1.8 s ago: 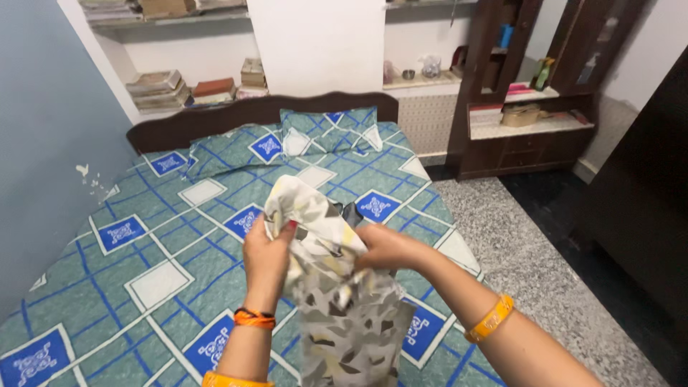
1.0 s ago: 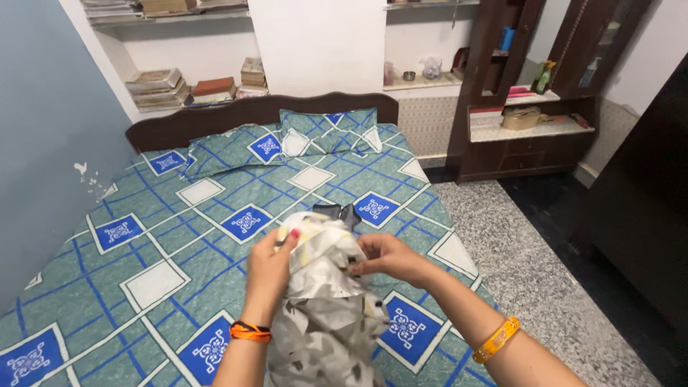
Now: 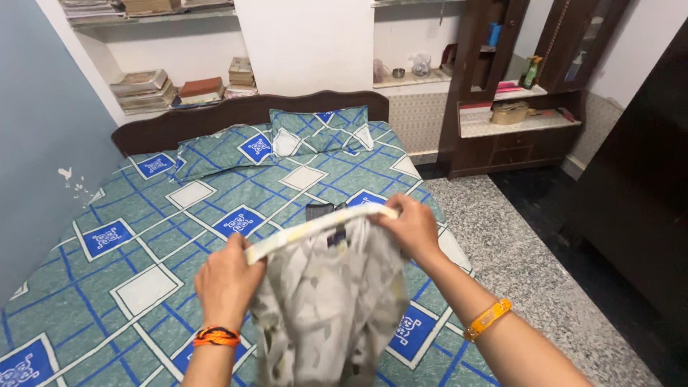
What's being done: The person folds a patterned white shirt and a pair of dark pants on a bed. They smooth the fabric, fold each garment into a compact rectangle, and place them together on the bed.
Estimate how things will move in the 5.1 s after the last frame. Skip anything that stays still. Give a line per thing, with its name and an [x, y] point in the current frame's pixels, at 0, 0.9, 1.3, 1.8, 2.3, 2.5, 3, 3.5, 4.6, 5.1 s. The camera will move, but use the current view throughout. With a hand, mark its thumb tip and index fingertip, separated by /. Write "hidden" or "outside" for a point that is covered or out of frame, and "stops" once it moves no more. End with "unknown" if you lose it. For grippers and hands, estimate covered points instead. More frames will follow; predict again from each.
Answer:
patterned white shirt: [325, 301] [333, 311] [334, 308] [347, 315] [348, 320] [343, 322] [307, 302] [339, 355] stops
left hand: [260, 256]/[247, 249] [328, 261]/[302, 241] [317, 254]/[306, 244] [340, 276]/[333, 274] [334, 275]/[333, 276] [316, 279]/[312, 278] [182, 253]/[179, 247] [336, 281]/[334, 283] [339, 296]/[337, 295] [333, 292]/[330, 290]
right hand: [374, 219]/[389, 217] [338, 283]/[338, 265] [339, 262]/[339, 258] [345, 255]/[344, 256] [356, 256]/[354, 262] [352, 262]/[354, 261] [432, 218]/[432, 211] [340, 289]/[342, 279] [352, 290]/[349, 276] [342, 298]/[340, 277]

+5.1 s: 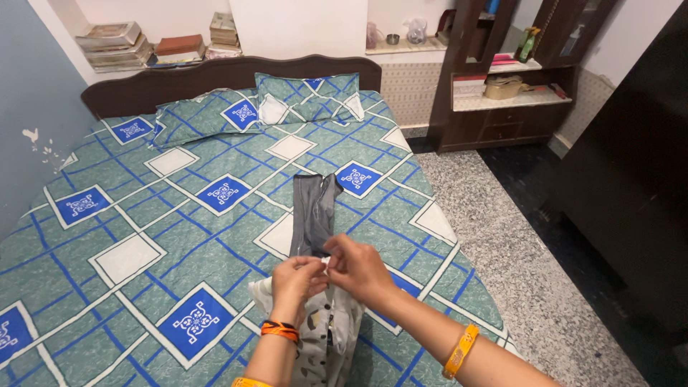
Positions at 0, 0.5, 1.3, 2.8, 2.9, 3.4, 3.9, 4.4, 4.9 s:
patterned white shirt: [327, 325] [330, 324] [338, 311] [333, 314] stops
left hand: [321, 262]/[318, 261] [321, 256]/[306, 244] [346, 266]/[333, 259] [326, 265]/[327, 263] [326, 265]/[326, 263] [323, 263]/[321, 262] [324, 264]/[325, 261] [325, 258]/[326, 257] [324, 258]/[312, 249]
right hand: [331, 268]/[329, 247] [338, 246]/[339, 236] [344, 251]/[342, 242] [335, 262]/[331, 242] [336, 263]/[332, 242] [338, 264]/[335, 242] [340, 261]/[338, 241] [336, 263]/[336, 238] [332, 260]/[329, 240]

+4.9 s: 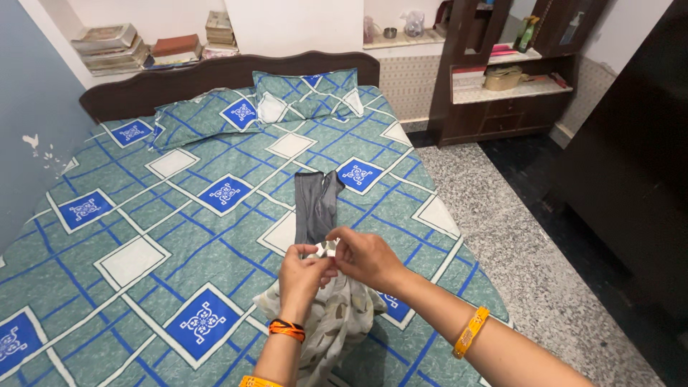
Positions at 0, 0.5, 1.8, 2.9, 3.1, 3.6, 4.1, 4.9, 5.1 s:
patterned white shirt: [335, 316] [338, 313] [335, 303] [333, 303] [322, 305] [330, 320] [336, 338] stops
left hand: [327, 259]/[314, 250] [325, 259]/[309, 255] [333, 252]/[320, 241] [290, 250]/[286, 250] [280, 236]/[276, 234] [309, 269]/[307, 268] [334, 288]/[334, 284] stops
right hand: [336, 261]/[332, 241] [336, 260]/[334, 235] [335, 272]/[337, 256] [375, 241]/[364, 235] [361, 255]/[361, 252] [346, 262]/[346, 267] [348, 285]/[343, 278] [348, 284]/[339, 281] [346, 277]/[341, 280]

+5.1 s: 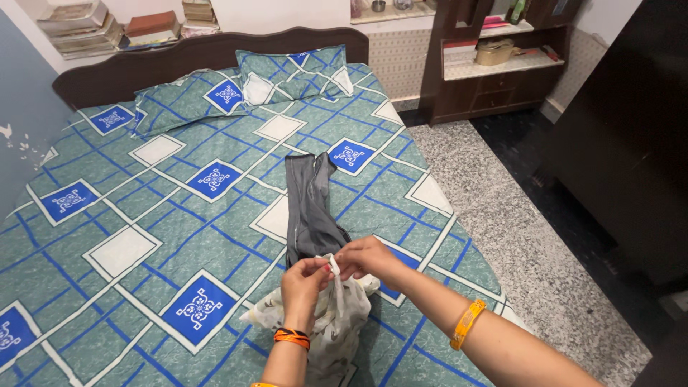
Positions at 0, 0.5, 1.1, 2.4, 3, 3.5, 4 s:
patterned white shirt: [331, 320] [331, 322] [330, 323] [331, 309] [337, 305] [326, 296] [319, 286]
left hand: [328, 267]/[327, 263] [326, 267]/[327, 267] [323, 270]/[310, 263] [336, 268]/[329, 258] [336, 264]/[331, 261] [296, 230]/[295, 231] [275, 215]/[265, 215]
right hand: [341, 259]/[336, 262] [337, 273]/[336, 271] [338, 274]/[335, 270] [350, 245]/[339, 233] [341, 236]/[334, 231] [362, 258]/[359, 245] [346, 222]/[340, 214]

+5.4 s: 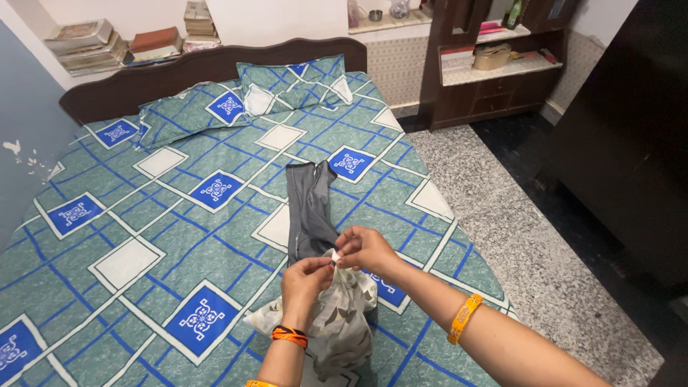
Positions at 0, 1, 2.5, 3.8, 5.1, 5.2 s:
patterned white shirt: [333, 316] [333, 326] [331, 319] [318, 291] [328, 306] [330, 307]
left hand: [330, 266]/[329, 261] [325, 263]/[328, 264] [325, 263]/[319, 251] [301, 244]/[292, 246] [320, 257]/[313, 257] [321, 260]/[316, 258]
right hand: [341, 263]/[339, 245] [331, 270]/[332, 249] [335, 264]/[329, 248] [337, 227]/[340, 228] [329, 258]/[326, 241] [330, 256]/[330, 238]

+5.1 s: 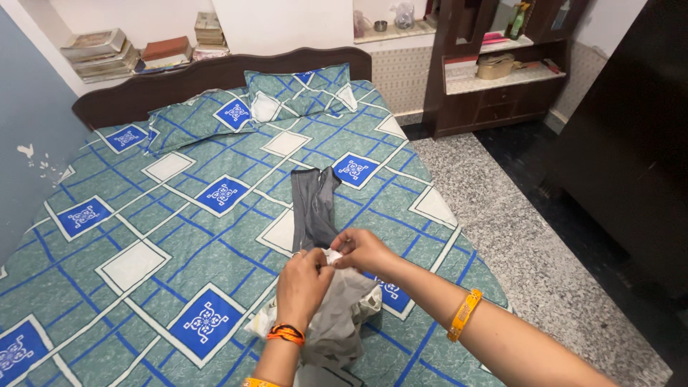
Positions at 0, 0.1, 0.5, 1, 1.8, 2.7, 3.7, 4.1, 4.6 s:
patterned white shirt: [335, 314] [336, 314] [336, 317] [332, 315] [336, 316] [313, 320] [91, 254] outside outside
left hand: [328, 265]/[321, 264] [328, 268]/[324, 265] [333, 266]/[329, 262] [325, 270]/[326, 266] [332, 269]/[332, 271] [290, 244]/[279, 241] [38, 256]/[31, 262] outside outside
right hand: [336, 266]/[333, 249] [338, 263]/[337, 246] [341, 262]/[338, 245] [343, 264]/[337, 250] [339, 279]/[338, 256] [299, 236]/[297, 237] [140, 161]/[168, 132] outside outside

